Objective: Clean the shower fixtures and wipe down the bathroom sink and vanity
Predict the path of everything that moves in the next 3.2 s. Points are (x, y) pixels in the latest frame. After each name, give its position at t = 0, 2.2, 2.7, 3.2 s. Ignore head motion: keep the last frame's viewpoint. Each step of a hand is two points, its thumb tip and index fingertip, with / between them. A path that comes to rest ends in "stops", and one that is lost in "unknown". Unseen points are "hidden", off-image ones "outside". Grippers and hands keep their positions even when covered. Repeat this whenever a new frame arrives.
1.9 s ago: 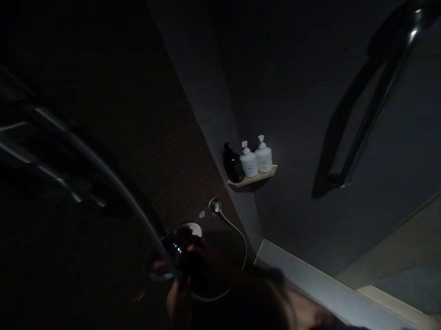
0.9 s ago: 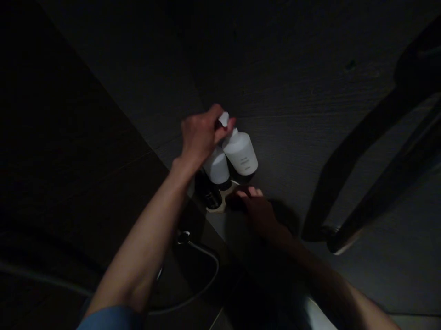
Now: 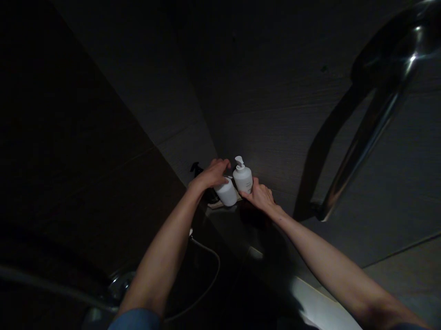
dark brown cleaning cloth: (252, 213) hidden outside (341, 132)

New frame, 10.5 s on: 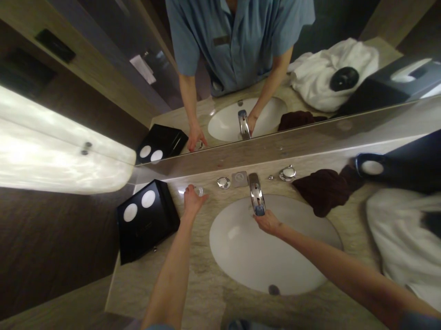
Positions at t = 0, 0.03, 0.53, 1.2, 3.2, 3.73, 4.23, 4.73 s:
dark brown cleaning cloth: (324, 190) (324, 190) (324, 190) (320, 189) (258, 209) (239, 244) (292, 222) (238, 207)
clear drinking glass: hidden hidden (257, 218) (255, 221) (193, 211) (182, 204) (184, 209) (187, 213)
left hand: (206, 195)/(195, 187) (206, 194)/(195, 187) (253, 210)/(251, 207) (260, 227)/(249, 215) (203, 214)/(186, 204) (203, 195)/(192, 186) (209, 204)/(196, 196) (229, 264)/(229, 253)
right hand: (261, 220)/(257, 222) (261, 220)/(257, 223) (254, 212)/(249, 217) (312, 194)/(313, 179) (273, 217)/(261, 216) (248, 258)/(234, 254) (304, 241)/(285, 229) (250, 210)/(250, 216)

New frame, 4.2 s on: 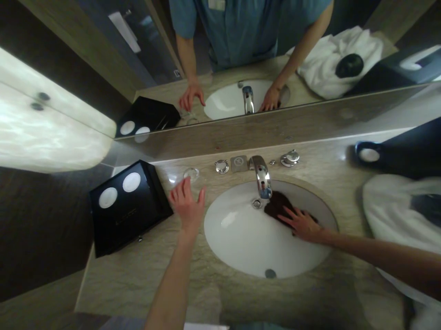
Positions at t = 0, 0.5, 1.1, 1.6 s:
dark brown cleaning cloth: (284, 210) (233, 195) (245, 224) (265, 226)
left hand: (206, 187)/(191, 178) (225, 250)/(224, 240) (237, 217)/(243, 226) unknown
right hand: (297, 226)/(279, 216) (247, 197)/(246, 202) (235, 245)/(233, 232) (263, 207)/(264, 211)

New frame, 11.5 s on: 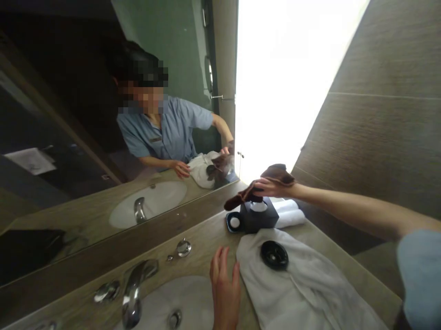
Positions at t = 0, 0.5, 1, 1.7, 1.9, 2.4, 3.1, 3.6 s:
dark brown cleaning cloth: (262, 186) (246, 196) (233, 204) (210, 227) (221, 230) (230, 295) (243, 242) (232, 240)
black soap dish: (234, 222) (234, 222) (227, 243) (214, 286) (197, 295) (226, 226) (226, 225) hidden
round white soap: (234, 222) (234, 222) (227, 244) (213, 289) (196, 299) (226, 227) (227, 228) (212, 227)
left hand: (230, 266)/(228, 253) (247, 202)/(243, 196) (245, 219)/(232, 210) (223, 298)/(202, 278) (209, 302)/(188, 280) (231, 236)/(223, 220) (229, 233)/(226, 226) (217, 226)/(212, 226)
right hand: (265, 189)/(257, 192) (266, 196)/(263, 192) (242, 198)/(237, 199) (205, 237)/(197, 232) (218, 244)/(209, 235) (235, 288)/(228, 274) (237, 218)/(233, 210) (229, 230)/(226, 222)

